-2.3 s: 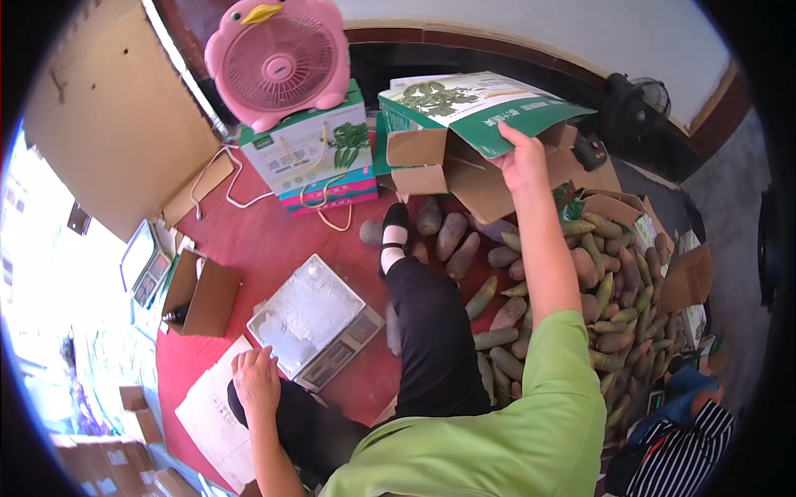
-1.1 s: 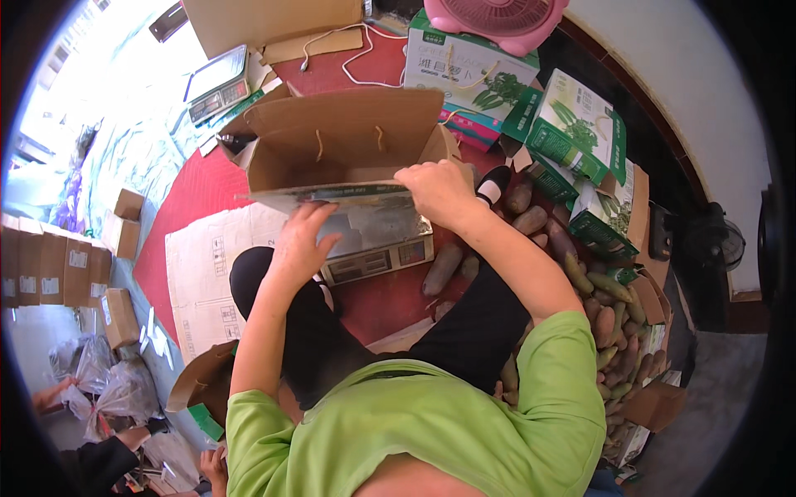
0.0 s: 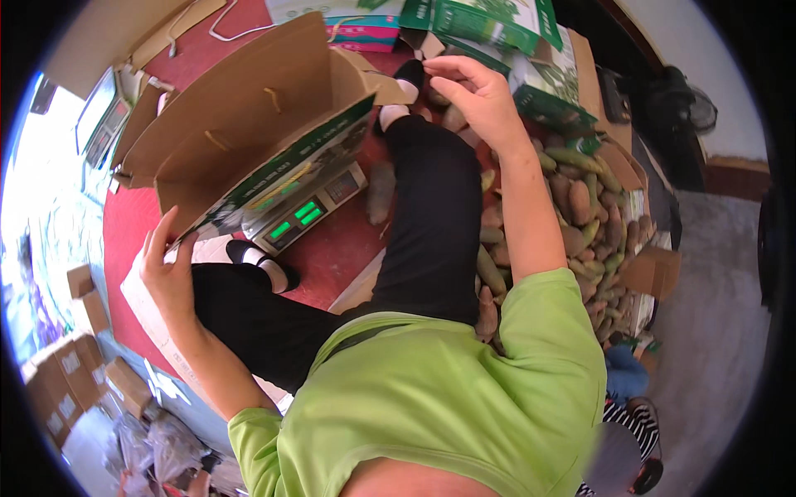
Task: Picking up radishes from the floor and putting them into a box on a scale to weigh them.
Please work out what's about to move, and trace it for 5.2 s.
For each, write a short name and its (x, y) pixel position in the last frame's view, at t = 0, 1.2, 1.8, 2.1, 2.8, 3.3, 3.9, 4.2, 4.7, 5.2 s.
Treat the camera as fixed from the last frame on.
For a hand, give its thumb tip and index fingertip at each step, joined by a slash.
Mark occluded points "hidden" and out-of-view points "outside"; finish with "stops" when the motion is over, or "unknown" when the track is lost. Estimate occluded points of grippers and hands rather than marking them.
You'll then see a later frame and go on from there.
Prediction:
green and white cardboard box: (261, 143) (258, 140) (262, 133) (247, 145) (233, 154) (258, 152) (264, 145) (268, 137) (257, 141) (248, 146)
green radish with long root: hidden hidden (482, 185) (495, 83) (253, 137) hidden hidden hidden hidden hidden
thick green radish: hidden hidden hidden hidden hidden hidden (456, 265) (456, 265) (470, 225) (493, 107)
left hand: (190, 238)/(172, 211) (183, 246)/(180, 231) (195, 237)/(193, 227) (190, 246)/(190, 235) (200, 240)/(188, 224) (197, 240)/(190, 236) (205, 229)/(201, 211) (217, 213)/(217, 200) (222, 229)/(223, 214) (230, 229)/(230, 220)
right hand: (438, 82)/(428, 66) (459, 233)/(456, 223) (469, 208)/(479, 186) (477, 114)/(491, 79) (297, 138)/(265, 120) (300, 91)/(288, 72) (472, 239)/(478, 220) (473, 257)/(473, 243) (474, 256)/(472, 243) (528, 121)/(538, 89)

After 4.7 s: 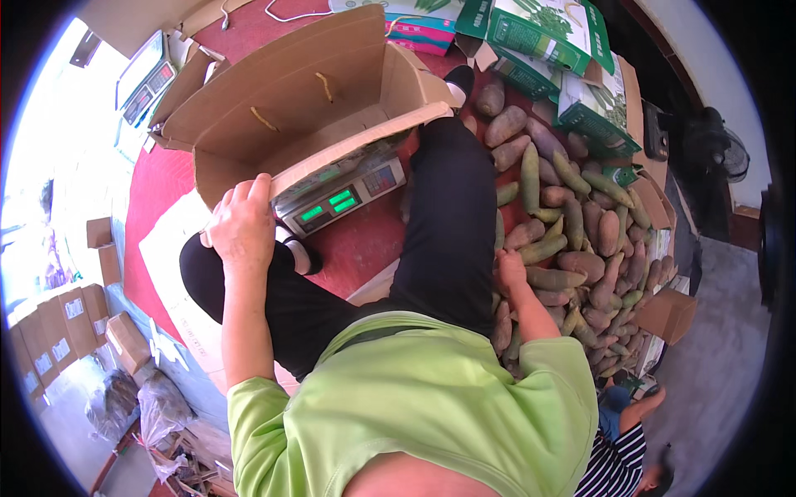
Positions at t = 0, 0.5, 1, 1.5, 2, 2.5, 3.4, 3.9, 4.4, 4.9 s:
green and white cardboard box: (308, 118) (299, 121) (285, 122) (311, 122) (318, 119) (319, 116) (303, 117) (304, 115) (310, 116) (315, 112)
thick green radish: (500, 239) (544, 121) (327, 101) hidden hidden hidden (352, 131) (352, 131) hidden hidden
green radish: hidden hidden hidden (517, 271) (517, 271) (523, 274) (504, 211) (438, 18) (285, 137) hidden
right hand: (499, 270)/(499, 256) (574, 141)/(587, 111) (331, 103)/(315, 82) (465, 89)/(459, 69) (490, 266)/(495, 263) (471, 269)/(486, 264) (496, 221)/(516, 196) (433, 10)/outside (299, 119)/(293, 98) (499, 198)/(502, 195)

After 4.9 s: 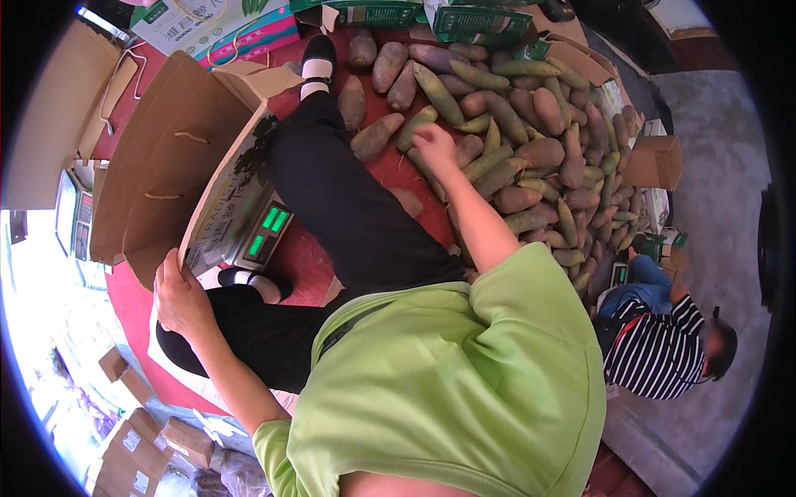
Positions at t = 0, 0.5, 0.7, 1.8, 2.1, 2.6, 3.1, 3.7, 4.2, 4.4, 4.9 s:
green and white cardboard box: (189, 168) (182, 173) (188, 170) (186, 184) (190, 183) (190, 177) (192, 171) (184, 178) (173, 188) stops
long dusty green radish: (500, 176) (500, 176) (496, 179) (202, 81) (213, 128) hidden hidden (224, 160) stops
long green radish with root: (459, 230) (459, 230) (459, 230) (459, 230) (459, 230) (459, 230) (462, 229) (448, 198) (431, 163) (390, 89) (170, 137)
right hand: (413, 136)/(415, 131) (469, 187)/(488, 196) (470, 181)/(476, 190) (269, 75)/(264, 48) (231, 86)/(228, 58) (438, 173)/(439, 172) (454, 223)/(464, 203) (444, 230)/(445, 216) (435, 166)/(440, 140) (417, 91)/(426, 54) (175, 107)/(182, 71)

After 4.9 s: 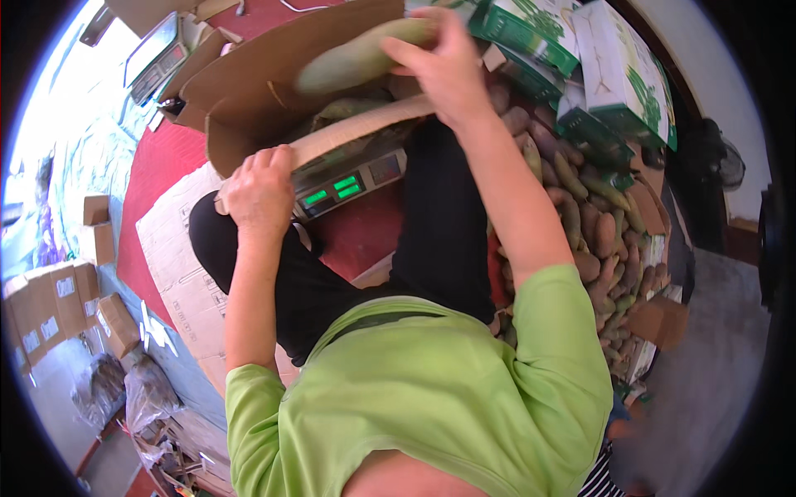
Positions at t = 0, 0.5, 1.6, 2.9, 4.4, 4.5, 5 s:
green and white cardboard box: (311, 97) (330, 103) (314, 100) (318, 104) (320, 100) stops
long green radish with root: (363, 56) (314, 120) stops
slim dark green radish: (489, 223) (489, 223) (478, 218) (411, 80) (261, 136) stops
left hand: (280, 167)/(285, 153) (268, 168)/(274, 147) (259, 172)/(268, 149) (267, 168)/(275, 149) (256, 173)/(265, 149) (261, 170)/(270, 146) (264, 172)/(272, 148)
right hand: (390, 38)/(409, 17) (511, 146)/(512, 140) (466, 231)/(486, 230) (416, 56)/(428, 5) (538, 245)/(550, 251) (541, 246)/(548, 254) (529, 240)/(541, 240)

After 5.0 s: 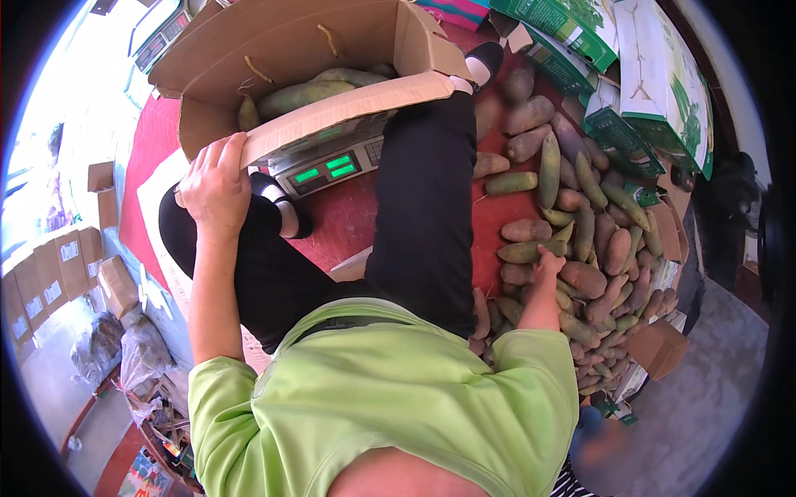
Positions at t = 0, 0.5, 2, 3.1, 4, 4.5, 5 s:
tapered green radish: (529, 251) (548, 191) (333, 68) stops
plump green radish: hidden hidden hidden (518, 317) (541, 267) (365, 10) (335, 67)
left hand: (233, 160)/(241, 134) (242, 157)/(247, 133) (236, 149)/(237, 127) (225, 137)/(215, 123) (234, 144)/(229, 135) (238, 145)/(232, 140) (222, 145)/(204, 129)
right hand: (538, 244)/(551, 246) (542, 194)/(573, 180) (488, 250)/(493, 242) (483, 295)/(489, 289) (545, 293)/(568, 275) (388, 47)/outside outside

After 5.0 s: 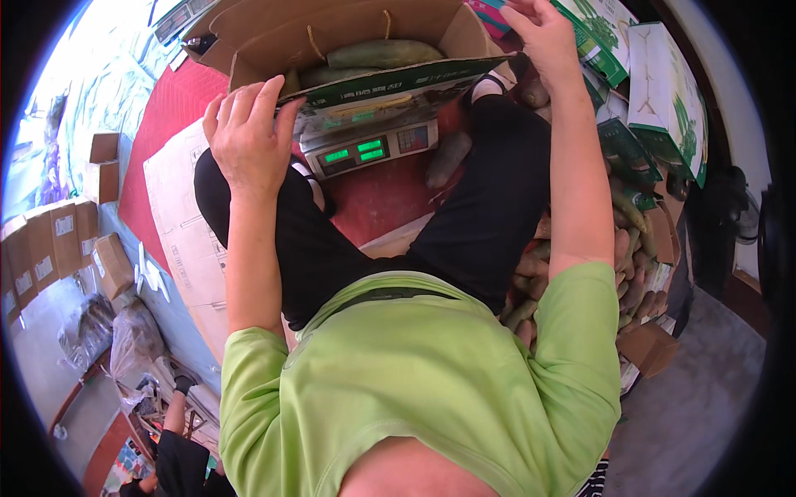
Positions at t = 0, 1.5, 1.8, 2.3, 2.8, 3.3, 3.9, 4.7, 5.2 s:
green and white cardboard box: (367, 65) (368, 57) (336, 53) (209, 133) (221, 285) (221, 282) (221, 282) hidden hidden
left hand: (293, 99)/(280, 78) (318, 105)/(318, 103) (244, 115)/(238, 120) (142, 243)/(142, 248) (182, 347)/(182, 348) (178, 333)/(178, 329) (180, 192)/(181, 181) (348, 106)/(355, 99) (329, 111)/(335, 105)
right hand: (504, 8)/(503, 1) outside outside (174, 65)/(179, 53) (187, 255)/(188, 247) (187, 224)/(190, 214) (587, 46)/(583, 41) (665, 138)/(657, 136) (676, 157)/(664, 154)

